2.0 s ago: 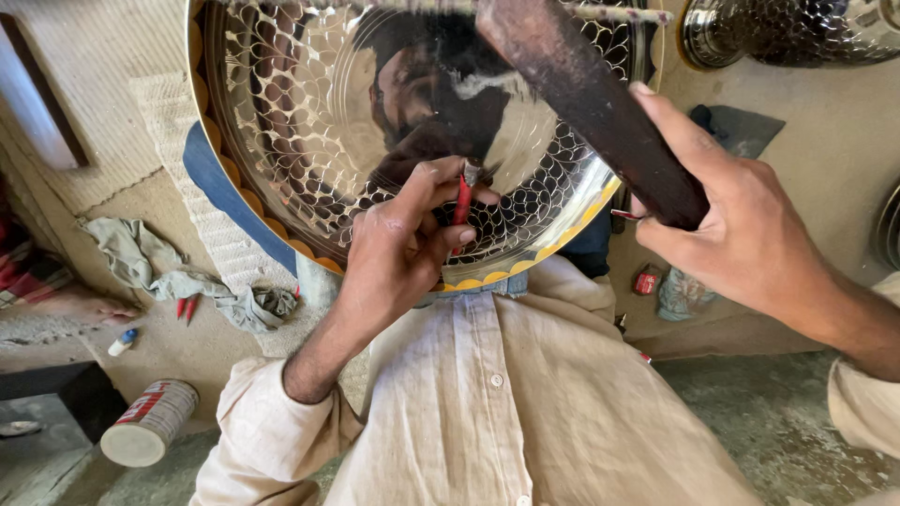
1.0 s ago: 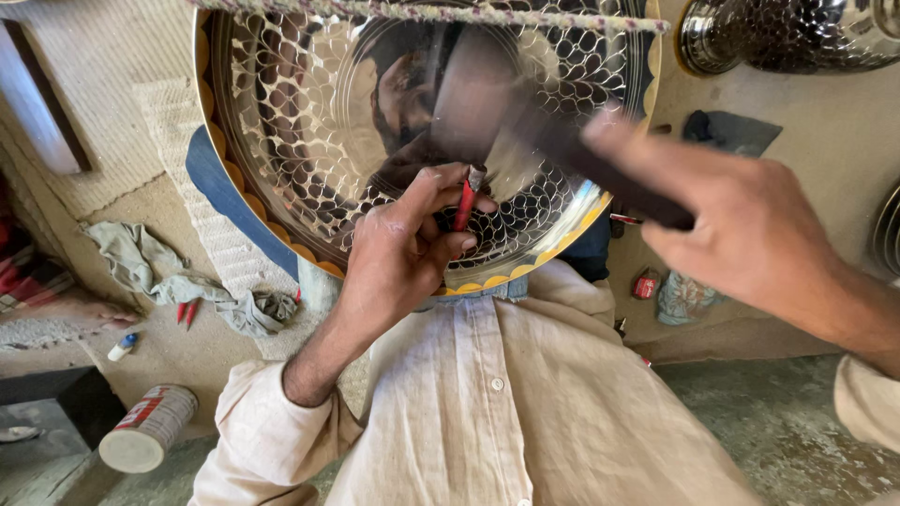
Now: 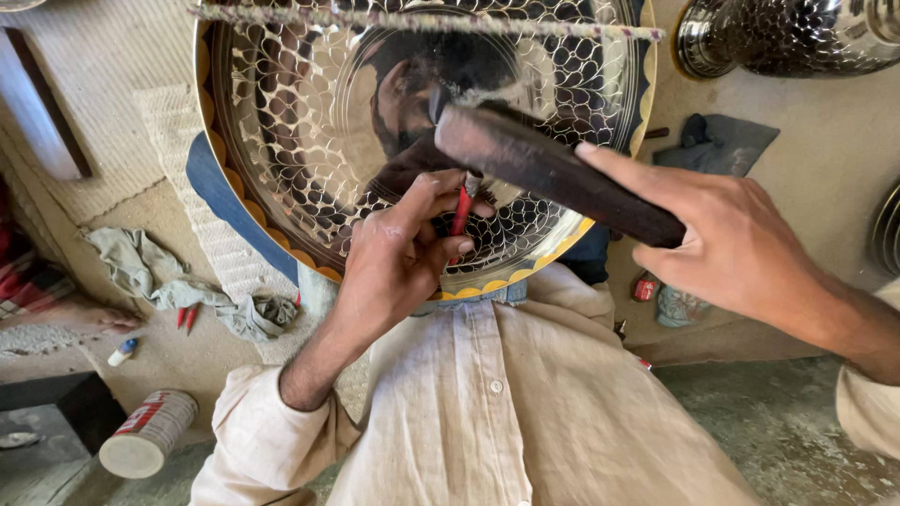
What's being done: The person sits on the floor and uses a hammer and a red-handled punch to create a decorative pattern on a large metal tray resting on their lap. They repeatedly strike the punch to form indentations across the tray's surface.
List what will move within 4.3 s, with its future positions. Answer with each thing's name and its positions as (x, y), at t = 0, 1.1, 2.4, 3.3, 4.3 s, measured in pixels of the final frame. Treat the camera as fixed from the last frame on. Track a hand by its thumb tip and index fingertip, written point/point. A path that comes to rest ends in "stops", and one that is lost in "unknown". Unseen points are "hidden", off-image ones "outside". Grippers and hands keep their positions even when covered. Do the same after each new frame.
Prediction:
dark wooden mallet stick: (560, 176) (554, 179) (781, 136) (582, 114) (570, 112)
red-handled metal punch: (461, 211) (463, 213) (421, 190) (464, 197) (472, 197)
left hand: (463, 239)/(459, 176) (463, 248)/(461, 181) (445, 212)/(405, 149) (473, 224)/(453, 172) (481, 221)/(464, 172)
right hand: (636, 238)/(607, 132) (630, 235)/(596, 128) (640, 213)/(696, 160) (640, 184)/(674, 98) (635, 194)/(625, 88)

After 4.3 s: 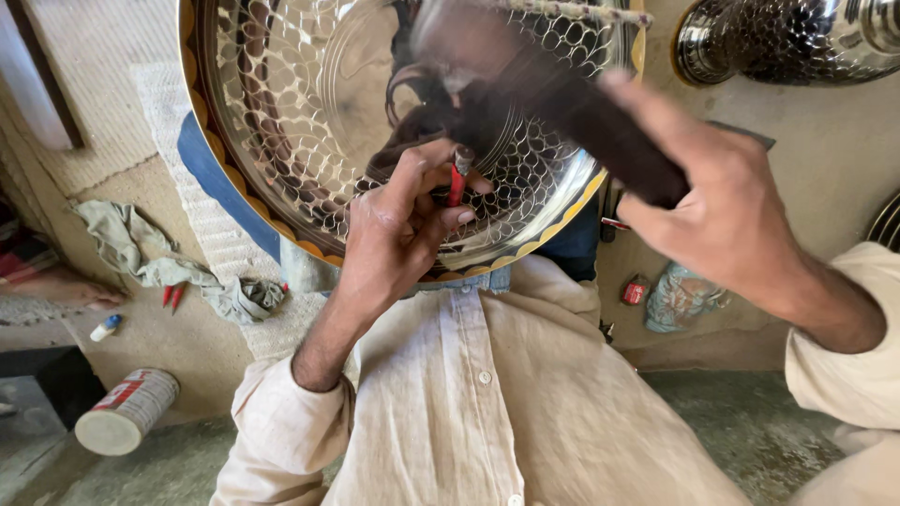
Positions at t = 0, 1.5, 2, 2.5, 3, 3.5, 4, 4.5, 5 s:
dark wooden mallet stick: (558, 98) (604, 105) (565, 157) (701, 229) (766, 191) (736, 176) (553, 169) (596, 149) (675, 140)
red-handled metal punch: (457, 183) (458, 183) (460, 186) (416, 158) (477, 188) (482, 204) stops
large round patterned metal tray: (412, 76) (412, 76) (412, 76) (415, 81) (410, 99) stops
left hand: (465, 208)/(449, 156) (456, 203)/(456, 150) (458, 205)/(461, 159) (425, 181)/(413, 128) (475, 223)/(492, 162) (474, 231)/(498, 175) stops
right hand: (621, 187)/(613, 74) (638, 207)/(637, 109) (640, 224)/(622, 127) (578, 219)/(662, 179) (620, 248)/(694, 214) (642, 247)/(713, 221) (606, 235)/(657, 165) (605, 231)/(655, 155) (605, 227)/(683, 145)

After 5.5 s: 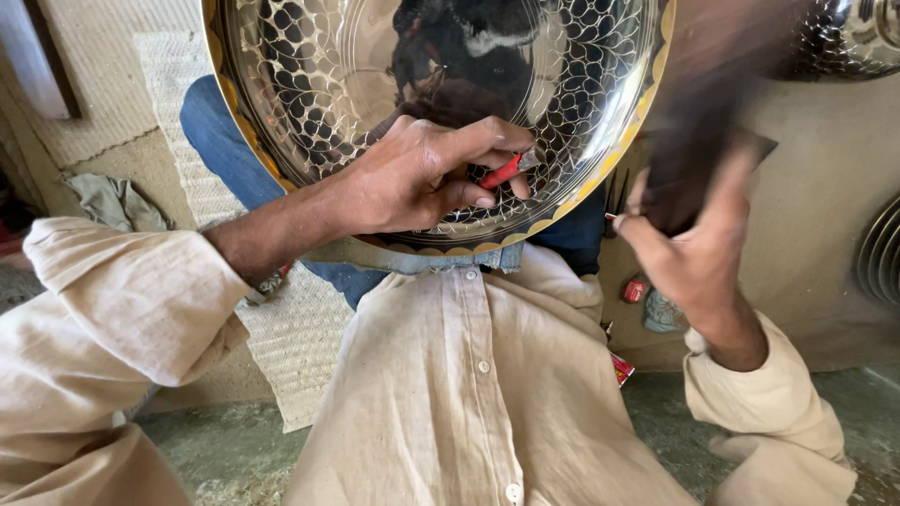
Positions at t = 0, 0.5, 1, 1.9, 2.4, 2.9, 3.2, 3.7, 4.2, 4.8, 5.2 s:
dark wooden mallet stick: (703, 112) (586, 150) (655, 158) (756, 175) (633, 145) (670, 114) (601, 143) (626, 152) (656, 159) (626, 154) (583, 163)
left hand: (489, 204)/(525, 140) (491, 207)/(526, 149) (488, 212)/(530, 155) (486, 210)/(523, 150) (487, 209)/(527, 145) (482, 206)/(523, 152) (487, 208)/(526, 152) (488, 208)/(528, 159) (485, 206)/(528, 159) (483, 200)/(527, 153) (482, 198)/(534, 148)
right hand: (627, 211)/(654, 136) (637, 221)/(679, 141) (643, 244)/(667, 169) (650, 241)/(794, 204) (608, 233)/(692, 141) (617, 223)/(652, 142) (613, 222)/(661, 137) (632, 228)/(665, 148) (623, 234)/(683, 153) (627, 234)/(692, 156) (623, 223)/(676, 154)

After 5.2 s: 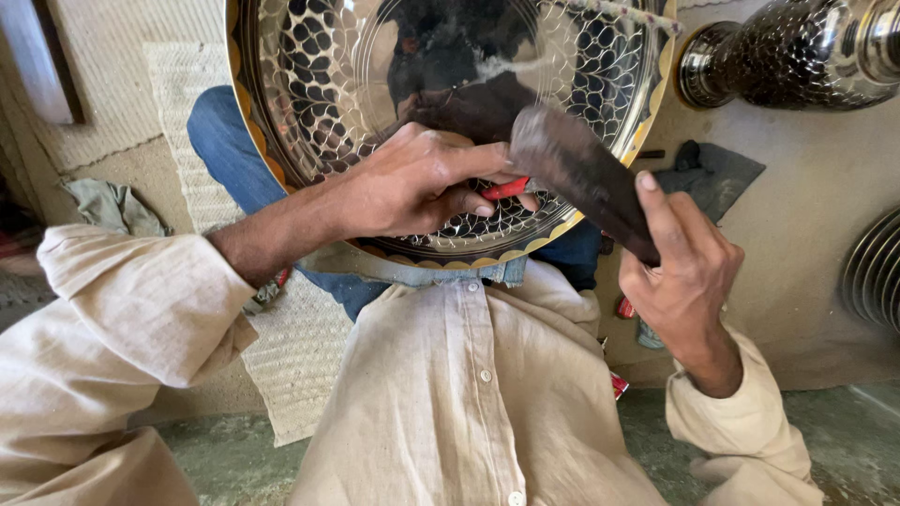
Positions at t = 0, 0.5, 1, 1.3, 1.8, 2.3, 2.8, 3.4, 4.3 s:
dark wooden mallet stick: (586, 177) (700, 213) (762, 274) (647, 162) (582, 154) (681, 133) (736, 128) (675, 142) (687, 140)
red-handled metal punch: (506, 188) (505, 172) (509, 187) (513, 185) (511, 187) (513, 188) (514, 185) (507, 191) (489, 161)
left hand: (489, 208)/(542, 161) (494, 198)/(532, 137) (493, 213)/(542, 169) (494, 213)/(544, 166) (497, 214)/(544, 162) (494, 213)/(541, 164) (500, 214)/(544, 166) (492, 211)/(537, 170) (489, 197)/(508, 127)
right hand: (623, 237)/(677, 172) (585, 226)/(661, 203) (645, 250)/(795, 258) (615, 242)/(669, 178) (622, 230)/(653, 168) (619, 231)/(681, 158) (621, 228)/(729, 152) (622, 229)/(687, 161) (586, 230)/(633, 198)

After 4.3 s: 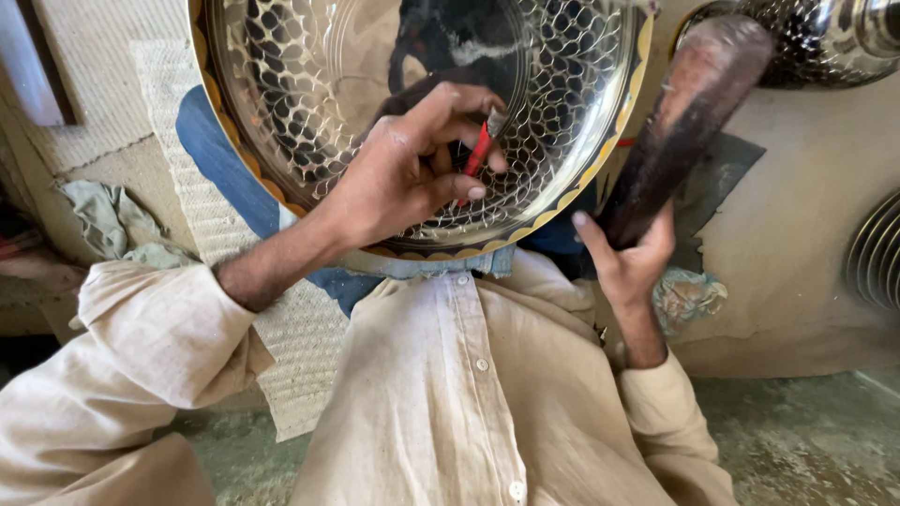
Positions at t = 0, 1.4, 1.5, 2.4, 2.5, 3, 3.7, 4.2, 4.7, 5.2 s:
dark wooden mallet stick: (682, 126) (568, 147) (640, 130) (562, 153) (708, 113) (726, 108) (672, 191) (784, 182) (691, 99) (580, 107)
red-handled metal punch: (478, 152) (503, 185) (503, 187) (500, 191) (504, 184) (504, 183) (480, 143) (498, 172) stops
left hand: (480, 188)/(496, 116) (500, 215)/(524, 140) (494, 217)/(525, 149) (495, 217)/(530, 159) (496, 216)/(528, 155) (500, 215)/(532, 155) (480, 179)/(495, 105) (489, 198)/(517, 140) (490, 195)/(513, 128) (488, 196)/(512, 136)
right hand: (583, 221)/(629, 187) (608, 228)/(680, 141) (609, 229)/(678, 138) (617, 217)/(621, 143) (609, 208)/(665, 139) (614, 210)/(705, 117) (570, 219)/(639, 174) (664, 214)/(789, 168) (635, 185)/(713, 106) (621, 190)/(648, 107)

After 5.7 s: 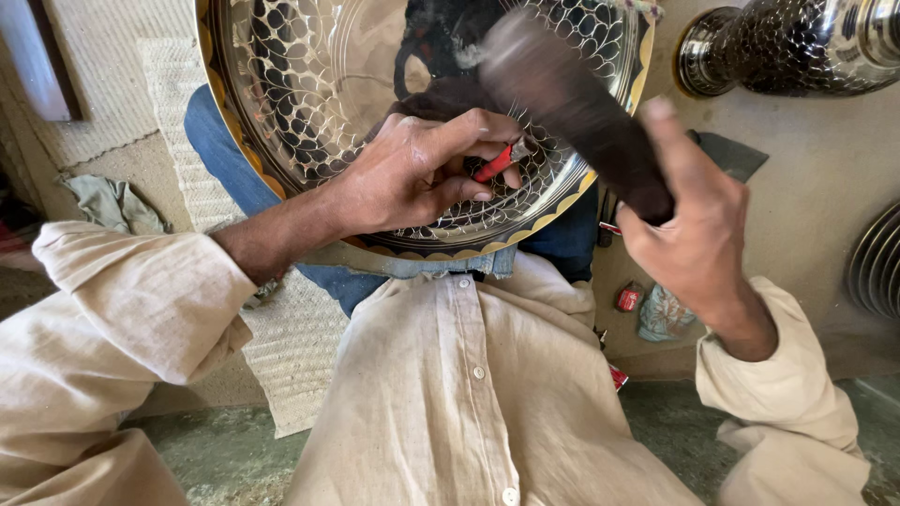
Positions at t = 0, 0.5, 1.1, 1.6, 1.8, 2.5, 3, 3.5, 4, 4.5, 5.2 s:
dark wooden mallet stick: (584, 115) (617, 128) (598, 167) (597, 179) (602, 177) (612, 165) (619, 122) (708, 102) (575, 140) (635, 120) (768, 110)
red-handled metal punch: (496, 164) (496, 166) (495, 172) (495, 177) (495, 172) (495, 167) (497, 166) (501, 164) (498, 167) (487, 146) (490, 145)
left hand: (491, 193)/(518, 130) (484, 197)/(517, 138) (485, 200)/(519, 142) (484, 202)/(521, 145) (491, 194)/(526, 138) (490, 199)/(515, 137) (489, 195)/(522, 131) (490, 195)/(523, 133) (487, 196)/(524, 135) (482, 175)/(497, 113) (487, 175)/(506, 112)
right hand: (621, 195)/(671, 102) (645, 215)/(653, 140) (645, 231)/(678, 154) (649, 240)/(678, 164) (640, 245)/(671, 172) (635, 223)/(703, 174) (620, 200)/(661, 123) (628, 192)/(672, 129) (630, 195)/(674, 116) (643, 188)/(715, 117) (658, 182)/(763, 97)

